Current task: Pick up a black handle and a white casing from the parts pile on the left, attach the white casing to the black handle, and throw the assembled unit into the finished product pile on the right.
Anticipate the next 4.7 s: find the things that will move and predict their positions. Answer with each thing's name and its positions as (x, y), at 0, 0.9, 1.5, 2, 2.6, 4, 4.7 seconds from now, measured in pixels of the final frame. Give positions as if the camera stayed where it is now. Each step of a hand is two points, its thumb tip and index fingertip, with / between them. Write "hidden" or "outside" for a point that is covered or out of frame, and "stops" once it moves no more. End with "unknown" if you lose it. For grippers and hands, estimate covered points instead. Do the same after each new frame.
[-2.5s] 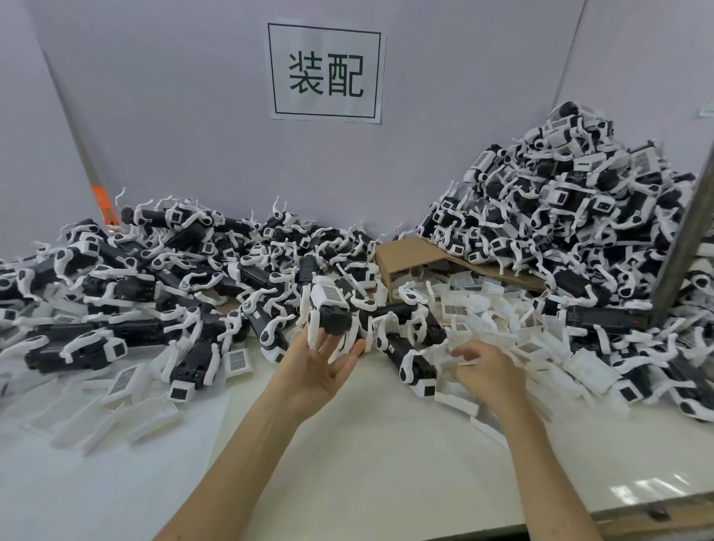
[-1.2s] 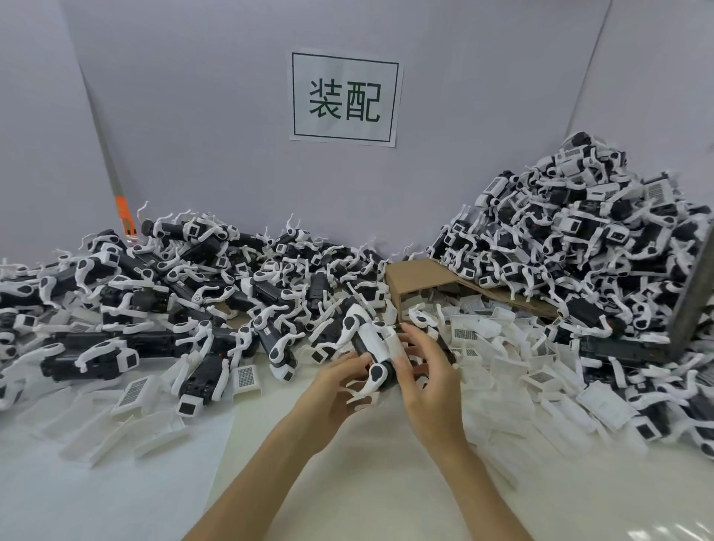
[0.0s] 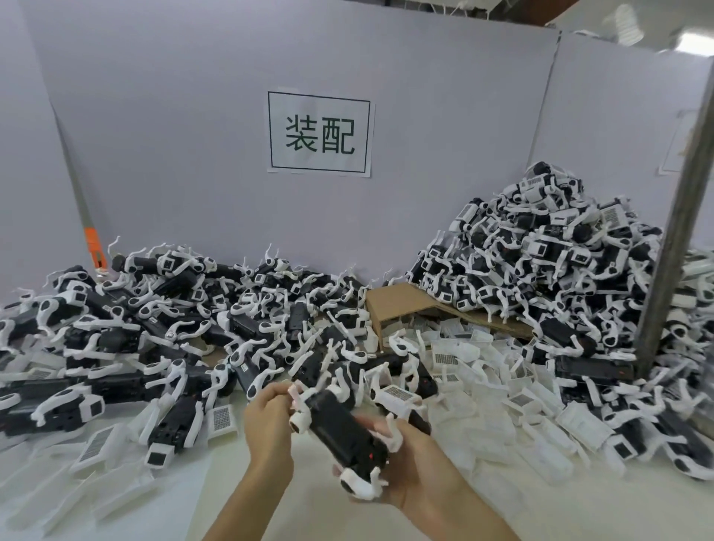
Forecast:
black handle with white clips: (345, 436) (617, 333) stops
black handle with white clips: hidden (378, 367) (368, 380) (362, 364) (352, 326) (317, 382) (290, 369)
white casing with barcode: hidden hidden (385, 435) (385, 435) (385, 435) (385, 435) (346, 422)
left hand: (290, 406)/(303, 392) (302, 412)/(317, 400) (305, 417)/(323, 403) (330, 408)/(343, 403) (332, 376)/(350, 381) (302, 377)/(330, 376) (280, 367)/(308, 363)
right hand: (376, 426)/(341, 435) (356, 395)/(363, 345) (366, 387)/(361, 369) (358, 349)/(366, 343) (378, 311)/(380, 319) (354, 409)/(346, 397) (324, 432)/(323, 408)

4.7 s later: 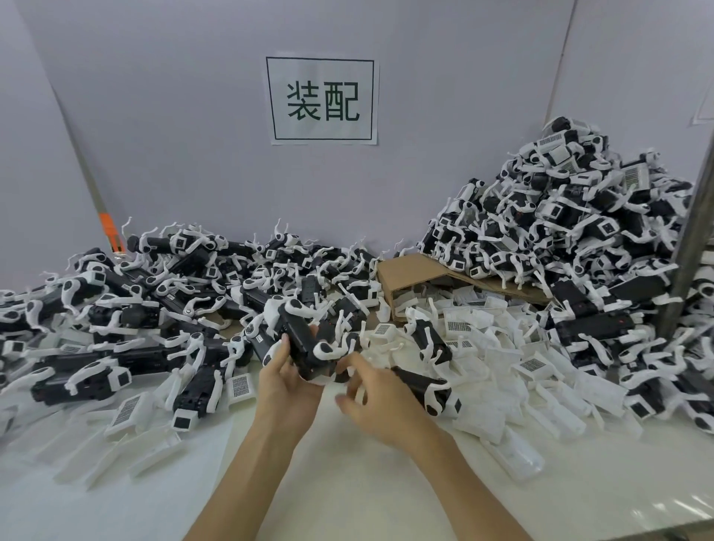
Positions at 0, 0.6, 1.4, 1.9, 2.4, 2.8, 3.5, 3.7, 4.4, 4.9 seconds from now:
black handle with white clips: (301, 338) (298, 348) (332, 357) (343, 351) (353, 344) (350, 342) (335, 361) (333, 364) (342, 361) (340, 362)
white casing with barcode: (357, 385) (359, 371) (350, 348) (362, 345) (366, 343) (359, 340) (339, 364) (336, 370) (352, 362) (352, 361)
left hand: (291, 336)/(319, 332) (299, 340)/(319, 328) (328, 335)/(355, 340) unknown
right hand: (338, 396)/(335, 374) (368, 358)/(366, 355) (361, 350)/(367, 333) (353, 355)/(363, 330) (352, 350)/(371, 331) (368, 345)/(364, 329) (346, 352)/(343, 334) (341, 360)/(338, 340) (337, 372)/(350, 341) (339, 368)/(350, 339)

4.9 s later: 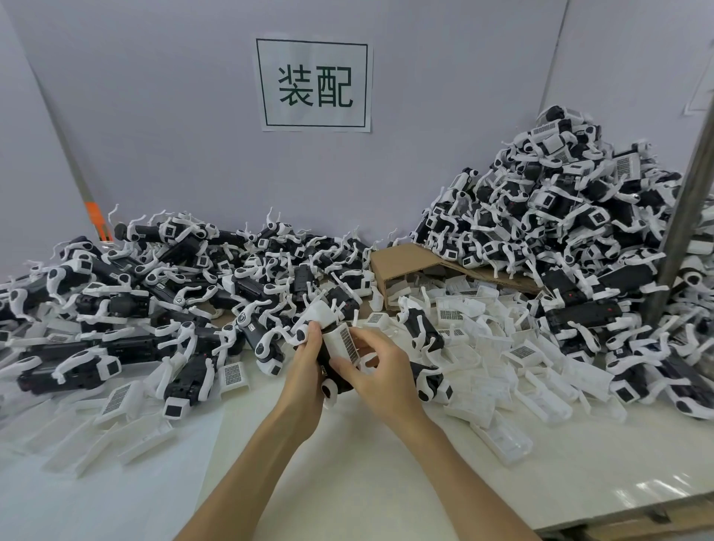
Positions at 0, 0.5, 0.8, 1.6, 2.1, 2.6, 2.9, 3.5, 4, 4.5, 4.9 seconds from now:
black handle with white clips: (332, 349) (331, 350) (317, 349) (317, 348) (317, 350) (318, 345) (329, 348) (324, 350) (339, 356) stops
white casing with barcode: (344, 347) (344, 351) (328, 351) (322, 353) (323, 355) (325, 349) (333, 352) (326, 352) (340, 365) (345, 355) (345, 358)
left hand: (315, 319)/(346, 326) (336, 324)/(343, 329) (344, 343)/(336, 333) (338, 332)/(342, 329) (343, 348)/(345, 332) (329, 322)/(341, 330) (346, 335)/(354, 333) (343, 345)/(348, 341) (340, 327)/(360, 331) (366, 376)/(371, 348) (364, 370)/(369, 348)
right hand: (331, 356)/(342, 327) (326, 358)/(334, 337) (320, 361)/(322, 343) (325, 354)/(325, 332) (330, 360)/(327, 328) (330, 352)/(331, 334) (327, 364)/(335, 335) (336, 358)/(333, 345) (334, 344)/(339, 333) (345, 341)/(337, 340) (342, 343)/(341, 337)

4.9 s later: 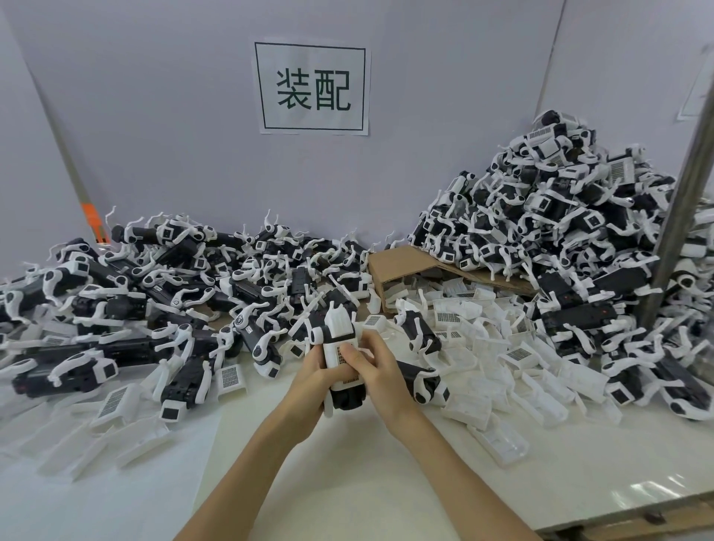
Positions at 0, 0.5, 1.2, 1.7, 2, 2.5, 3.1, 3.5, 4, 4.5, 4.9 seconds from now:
black handle with white clips: (343, 358) (343, 359) (360, 370) (348, 407) (517, 66) hidden hidden hidden hidden hidden hidden
white casing with barcode: (343, 360) (343, 362) (357, 374) (347, 404) (529, 54) hidden hidden hidden hidden hidden hidden
black handle with white clips: hidden hidden (333, 346) (333, 346) (333, 346) (333, 346) (333, 346) (321, 357) (315, 326) (323, 336) (318, 352)
left hand: (362, 373)/(367, 350) (364, 373)/(373, 348) (362, 339)/(354, 380) (241, 346)/(273, 351) (250, 347)/(280, 349) (265, 345)/(292, 348) (269, 351)/(292, 350) (272, 357)/(284, 352) (297, 324)/(311, 328) (310, 322)/(322, 317) (310, 324)/(315, 315)
right hand: (339, 345)/(339, 339) (340, 346)/(346, 324) (355, 339)/(359, 319) (361, 374)/(348, 359) (521, 125)/(498, 136) (416, 257)/(404, 261) (303, 361)/(313, 318) (317, 337)/(318, 341) (324, 276)/(317, 281) (344, 322)/(328, 322) (348, 334)/(339, 319)

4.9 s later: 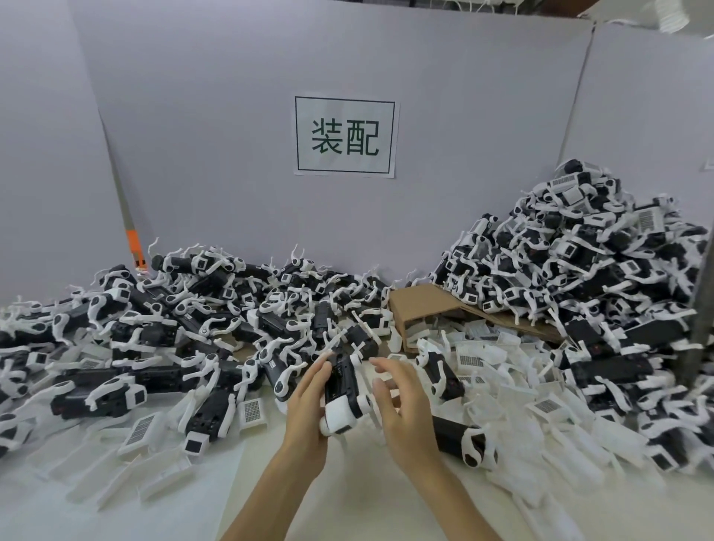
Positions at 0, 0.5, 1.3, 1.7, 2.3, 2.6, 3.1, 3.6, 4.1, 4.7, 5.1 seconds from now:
black handle with white clips: (343, 393) (357, 398) (339, 366) (333, 373) (302, 381) (320, 381) (341, 388) (337, 383) (326, 381) (309, 377) (302, 377)
white casing with barcode: hidden hidden hidden hidden (358, 436) (375, 411) (379, 393) (393, 378) (375, 420) (375, 420) (346, 468)
left hand: (335, 363)/(340, 353) (329, 360)/(367, 375) (348, 363)/(358, 376) (333, 362)/(348, 372) (300, 356)/(290, 362) (334, 376)/(339, 383) (375, 392)/(354, 381) (362, 382)/(367, 374) (352, 379)/(348, 369) (332, 373)/(332, 377) (323, 369)/(329, 374)
right hand: (373, 375)/(365, 360) (381, 371)/(368, 369) (370, 384)/(363, 365) (361, 392)/(357, 367) (360, 440)/(341, 426) (384, 407)/(363, 404) (383, 382)/(382, 373) (403, 371)/(400, 358) (405, 374)/(403, 364) (370, 426)/(357, 401) (343, 453)/(339, 433)

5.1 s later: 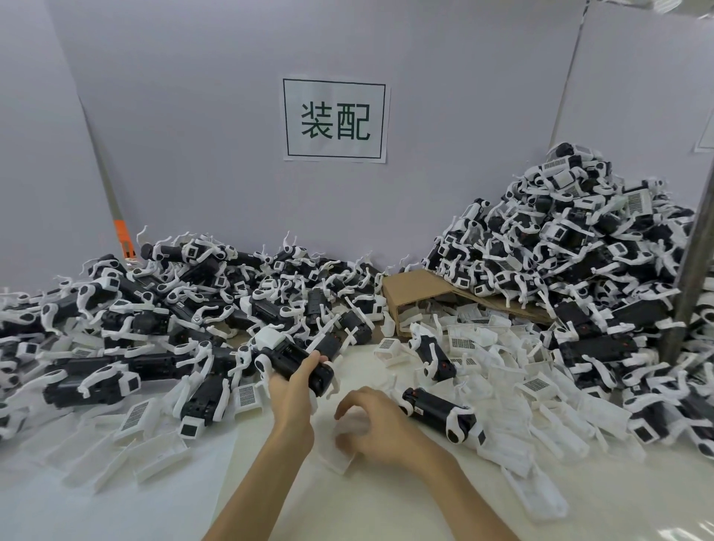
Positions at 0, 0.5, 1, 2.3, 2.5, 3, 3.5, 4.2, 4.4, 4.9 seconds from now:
black handle with white clips: (295, 361) (298, 360) (307, 363) (355, 376) (355, 374) (351, 367) (353, 368) (363, 372) stops
white casing with barcode: (340, 448) (343, 449) (352, 394) (362, 372) (358, 372) (352, 369) (354, 368) (364, 378) stops
left hand: (316, 353)/(322, 358) (315, 352)/(322, 364) (309, 344)/(309, 345) (344, 353)/(375, 368) (372, 364)/(377, 363) (362, 354)/(371, 363) (378, 368)/(375, 364) (386, 398)/(384, 386) (387, 397)/(386, 386) (386, 388)/(383, 389)
right hand: (336, 434)/(333, 415) (343, 422)/(334, 423) (361, 377)/(365, 384) (361, 371)/(366, 358) (366, 375)/(365, 360) (358, 361)/(354, 364) (359, 366)/(349, 371) (362, 359)/(356, 375) (364, 358)/(359, 371) (367, 356)/(359, 372)

